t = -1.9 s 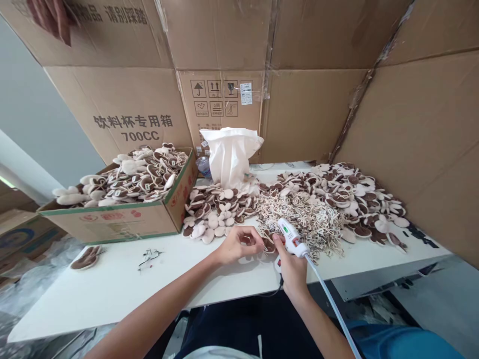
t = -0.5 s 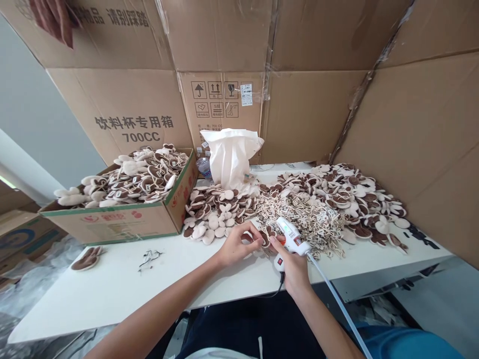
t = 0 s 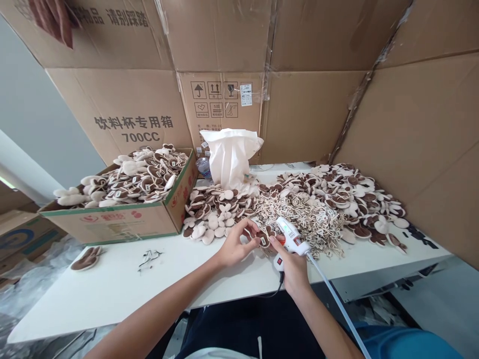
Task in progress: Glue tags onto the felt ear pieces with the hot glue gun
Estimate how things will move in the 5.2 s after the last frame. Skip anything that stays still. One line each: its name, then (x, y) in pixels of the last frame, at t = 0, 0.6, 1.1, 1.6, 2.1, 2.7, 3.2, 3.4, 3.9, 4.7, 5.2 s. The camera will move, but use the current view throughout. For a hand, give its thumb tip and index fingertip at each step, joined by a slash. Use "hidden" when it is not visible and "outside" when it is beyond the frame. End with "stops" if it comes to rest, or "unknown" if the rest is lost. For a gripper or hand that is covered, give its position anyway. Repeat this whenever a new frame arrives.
left hand: (263, 239)/(259, 234) (266, 245)/(268, 239) (267, 247)/(267, 240) (266, 247)/(265, 240) (266, 247)/(264, 240) (266, 247)/(264, 241) (265, 242)/(263, 234) (265, 242)/(260, 243) (270, 245)/(269, 250) stops

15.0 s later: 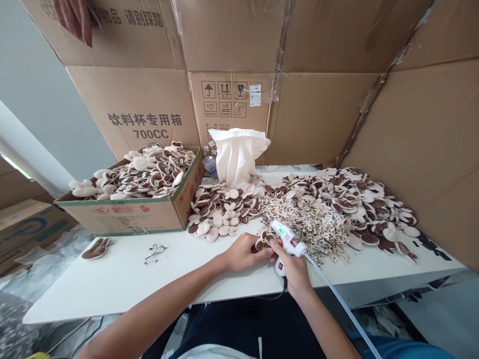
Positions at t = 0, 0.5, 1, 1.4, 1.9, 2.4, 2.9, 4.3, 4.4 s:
left hand: (277, 250)/(273, 262) (274, 249)/(269, 263) (272, 242)/(262, 256) (276, 254)/(271, 261) (278, 257)/(273, 258) (277, 250)/(271, 262) (277, 259)/(273, 256) (274, 248)/(271, 263) (275, 249)/(270, 262)

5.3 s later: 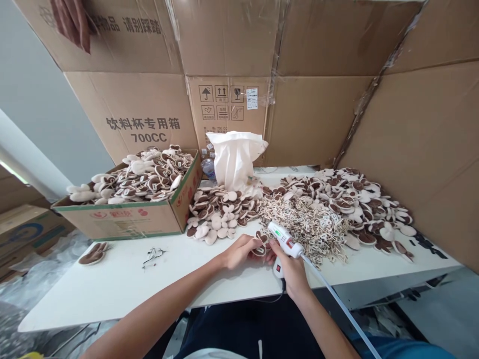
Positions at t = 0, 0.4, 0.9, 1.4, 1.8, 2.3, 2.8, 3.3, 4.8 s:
brown and cream felt ear piece: (260, 245) (260, 238) (245, 223) (239, 218) (240, 219) (241, 223) (240, 222) (246, 227) hidden
left hand: (263, 241)/(265, 261) (260, 230)/(260, 254) (245, 215)/(251, 232) (244, 214)/(241, 233) (248, 216)/(247, 229) (253, 220)/(250, 231) (249, 217)/(247, 232) (255, 225)/(250, 236) (236, 215)/(234, 209)
right hand: (271, 240)/(269, 249) (275, 237)/(270, 242) (271, 240)/(270, 247) (270, 240)/(266, 234) (272, 240)/(269, 245) stops

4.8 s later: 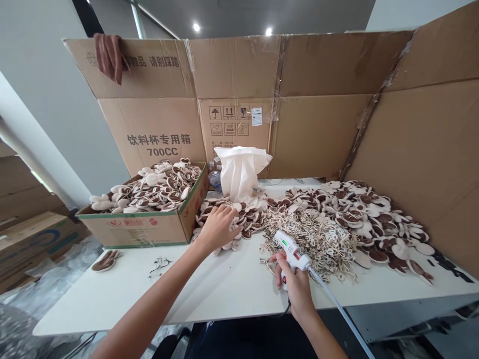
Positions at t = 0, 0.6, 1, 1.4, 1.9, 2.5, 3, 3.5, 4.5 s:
brown and cream felt ear piece: hidden (235, 221) (246, 226) (254, 234) stops
left hand: (241, 227)/(239, 221) (238, 221)/(239, 216) (254, 225)/(254, 223) (262, 234)/(261, 231) (260, 233)/(255, 228) (258, 233)/(251, 225) stops
right hand: (280, 253)/(275, 261) (278, 252)/(278, 259) (280, 252)/(277, 259) (279, 251)/(277, 259) (279, 252)/(277, 259) (272, 255)/(272, 267) (271, 256)/(272, 271) (271, 257)/(273, 273) (271, 257)/(274, 276)

